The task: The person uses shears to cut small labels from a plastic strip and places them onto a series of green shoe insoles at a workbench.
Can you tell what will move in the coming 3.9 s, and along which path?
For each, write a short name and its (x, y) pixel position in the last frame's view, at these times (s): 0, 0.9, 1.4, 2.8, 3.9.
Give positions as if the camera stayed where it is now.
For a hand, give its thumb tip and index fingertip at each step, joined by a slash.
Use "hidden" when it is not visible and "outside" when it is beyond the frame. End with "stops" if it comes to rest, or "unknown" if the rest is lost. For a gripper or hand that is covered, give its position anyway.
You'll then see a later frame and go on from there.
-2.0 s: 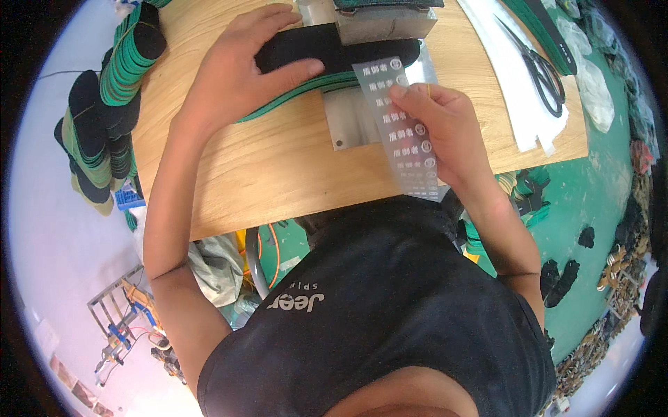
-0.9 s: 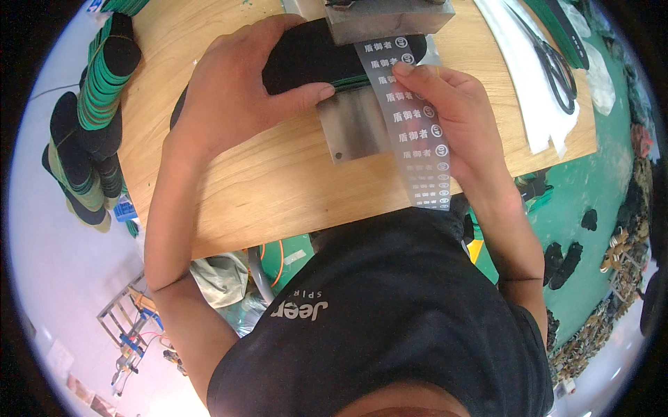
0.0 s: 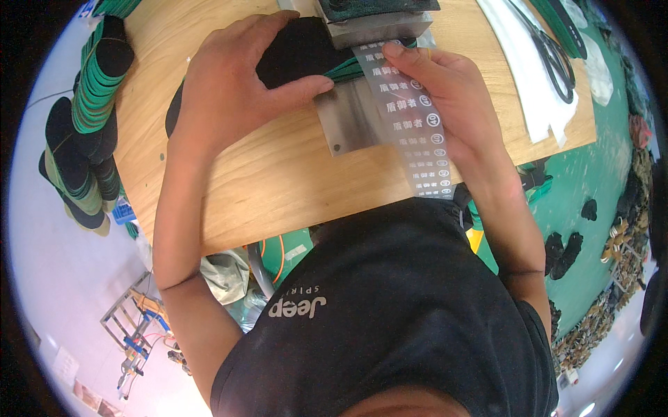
clear plastic label strip: (410, 117) (458, 118) (414, 114) (456, 122) (412, 117)
left hand: (312, 80)/(293, 14) (298, 66)/(288, 45) (244, 61)/(243, 63) (269, 52)/(271, 25) (269, 57)/(263, 49)
right hand: (395, 50)/(386, 71) (475, 73)/(460, 79) (409, 59)/(395, 74) (472, 77)/(458, 84) (405, 53)/(401, 74)

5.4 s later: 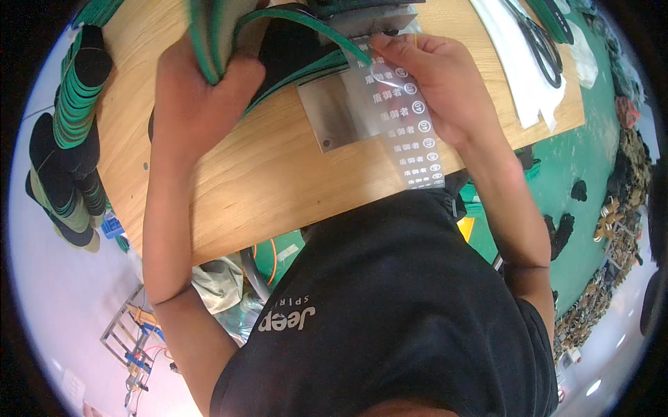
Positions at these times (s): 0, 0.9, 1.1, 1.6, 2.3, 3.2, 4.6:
stack of black and green insoles: (273, 54) (251, 62) (250, 63) (251, 65) (281, 42) (245, 67) (238, 67)
left hand: (261, 47)/(260, 4) (209, 49)/(208, 18) (201, 49)/(194, 22) (205, 51)/(195, 23) (307, 76)/(290, 4) (200, 57)/(190, 27) (214, 61)/(196, 26)
right hand: (382, 43)/(377, 64) (383, 51)/(374, 68) (388, 53)/(378, 70) (392, 51)/(383, 70) (397, 56)/(387, 74) (383, 46)/(375, 66) (387, 51)/(376, 69)

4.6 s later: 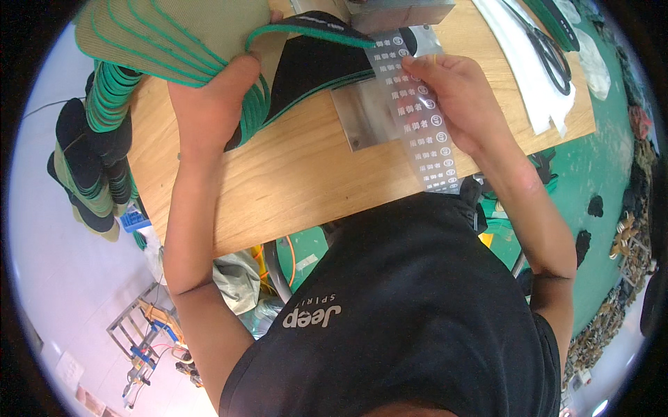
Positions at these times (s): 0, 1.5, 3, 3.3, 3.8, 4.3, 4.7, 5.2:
clear plastic label strip: (417, 113) (417, 113) (428, 117) (415, 115) (410, 113) (409, 114) (408, 120) (435, 113)
stack of black and green insoles: (277, 68) (279, 73) (279, 74) (273, 75) (264, 81) (264, 77) (306, 58) (307, 61)
left hand: (255, 61)/(239, 29) (259, 59)/(249, 28) (275, 60)/(257, 36) (236, 57)/(218, 29) (233, 52)/(206, 20) (238, 59)/(214, 36) (327, 74)/(290, 18) (318, 81)/(299, 40)
right hand: (408, 59)/(399, 76) (405, 59)/(401, 77) (419, 58)/(416, 77) (400, 65)/(402, 86) (392, 62)/(392, 80) (390, 58)/(389, 77) (399, 66)/(398, 85) (453, 61)/(439, 71)

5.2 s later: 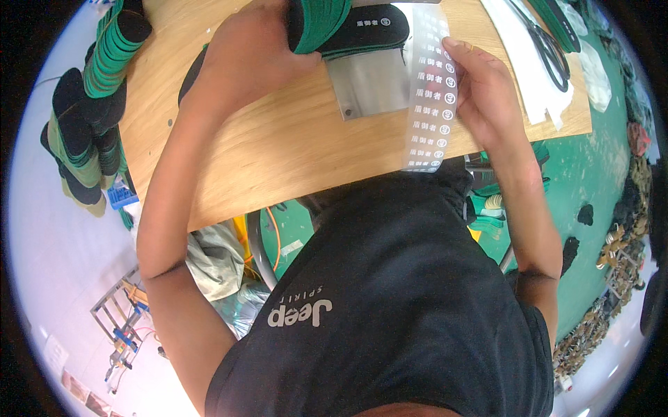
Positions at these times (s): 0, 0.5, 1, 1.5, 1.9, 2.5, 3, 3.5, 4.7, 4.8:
clear plastic label strip: (431, 92) (429, 91) (397, 93) (397, 93) (402, 93) (400, 87) (402, 88) (403, 95) (482, 33) (482, 33)
stack of black and green insoles: (308, 31) (296, 36) (257, 44) (250, 54) (251, 51) (249, 45) (252, 46) (258, 50) (244, 63) (242, 86)
left hand: (317, 50)/(302, 12) (308, 45)/outside (241, 26)/(223, 9) (231, 37)/(211, 7) (229, 28)/(208, 3) (224, 26)/(206, 3) (228, 25)/(210, 1) (237, 27)/outside (227, 93)/(204, 46) (238, 114)/(214, 72)
right hand: (451, 43)/(437, 52) (445, 38)/(431, 47) (395, 40)/(396, 62) (393, 44)/(398, 68) (397, 47)/(403, 71) (393, 39)/(400, 65) (394, 40)/(399, 64) (397, 38)/(405, 69) unknown

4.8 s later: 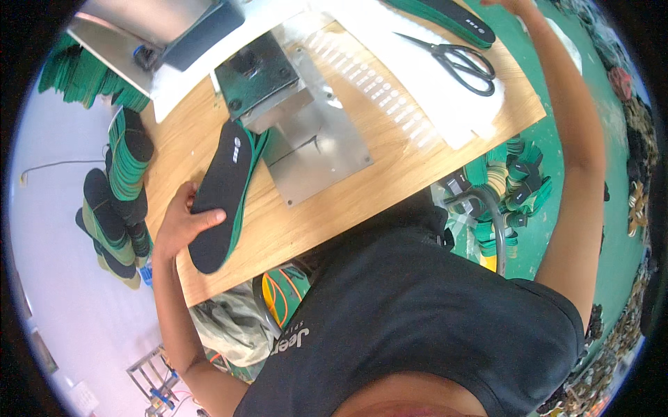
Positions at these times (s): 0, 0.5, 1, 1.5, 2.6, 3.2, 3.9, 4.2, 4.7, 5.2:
stack of black and green insoles: (224, 193) (201, 180) (194, 217) (187, 264) (200, 287) (240, 368) (351, 55) outside (567, 81) (581, 159)
stack of black and green insoles: (444, 15) (440, 12) (558, 83) (162, 324) (206, 320) (275, 381) outside (557, 387) (574, 389) (613, 312)
yellow rubber band: hidden hidden hidden hidden hidden (235, 339) (334, 20) (524, 226) (538, 74) (543, 184)
left hand: (223, 215)/(205, 183) (190, 217)/(160, 171) (166, 237)/(143, 228) (179, 257)/(164, 266) (153, 281)/(151, 255) (239, 323)/(238, 318) (146, 270)/(168, 239) (445, 267)/(465, 263) (517, 153)/(483, 16) (489, 140)/outside
right hand: outside (424, 6)/(437, 8) (594, 126)/(561, 61) (168, 287)/(168, 258) (248, 303)/(190, 262) (313, 392)/(251, 356) (419, 181)/(464, 16) (526, 128)/(533, 30) unknown

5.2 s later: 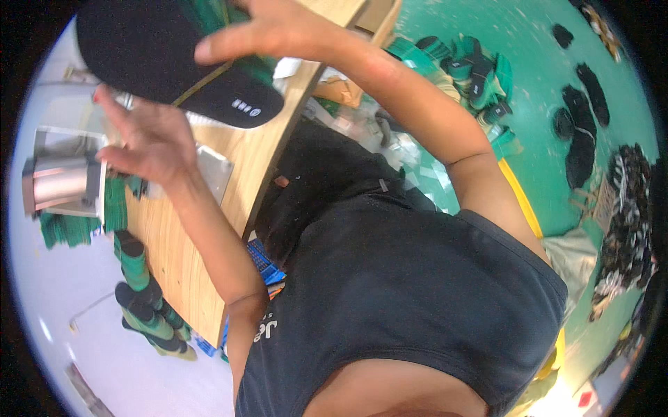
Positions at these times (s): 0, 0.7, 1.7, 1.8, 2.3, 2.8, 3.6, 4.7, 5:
stack of black and green insoles: (177, 54) (473, 18) hidden hidden hidden hidden hidden hidden hidden
banded bundle of green insoles: (132, 259) (132, 259) (161, 270) (164, 278) (167, 283) (169, 282) (172, 267) (187, 286) (185, 282)
left hand: (101, 155)/(123, 62) (143, 259)/(136, 249) (154, 272)/(137, 276) (163, 277)/(150, 277) (161, 284)/(148, 284) (161, 282)/(143, 279) (158, 267)/(140, 261) (200, 312)/(160, 296) (203, 303)/(168, 293)
right hand: (201, 71)/outside outside/(471, 4) (163, 279)/(162, 247) (164, 289)/(161, 260) (174, 288)/(157, 258) (170, 276)/(161, 254) (173, 264)/(154, 246) (203, 266)/(182, 257) (203, 247)/(173, 240)

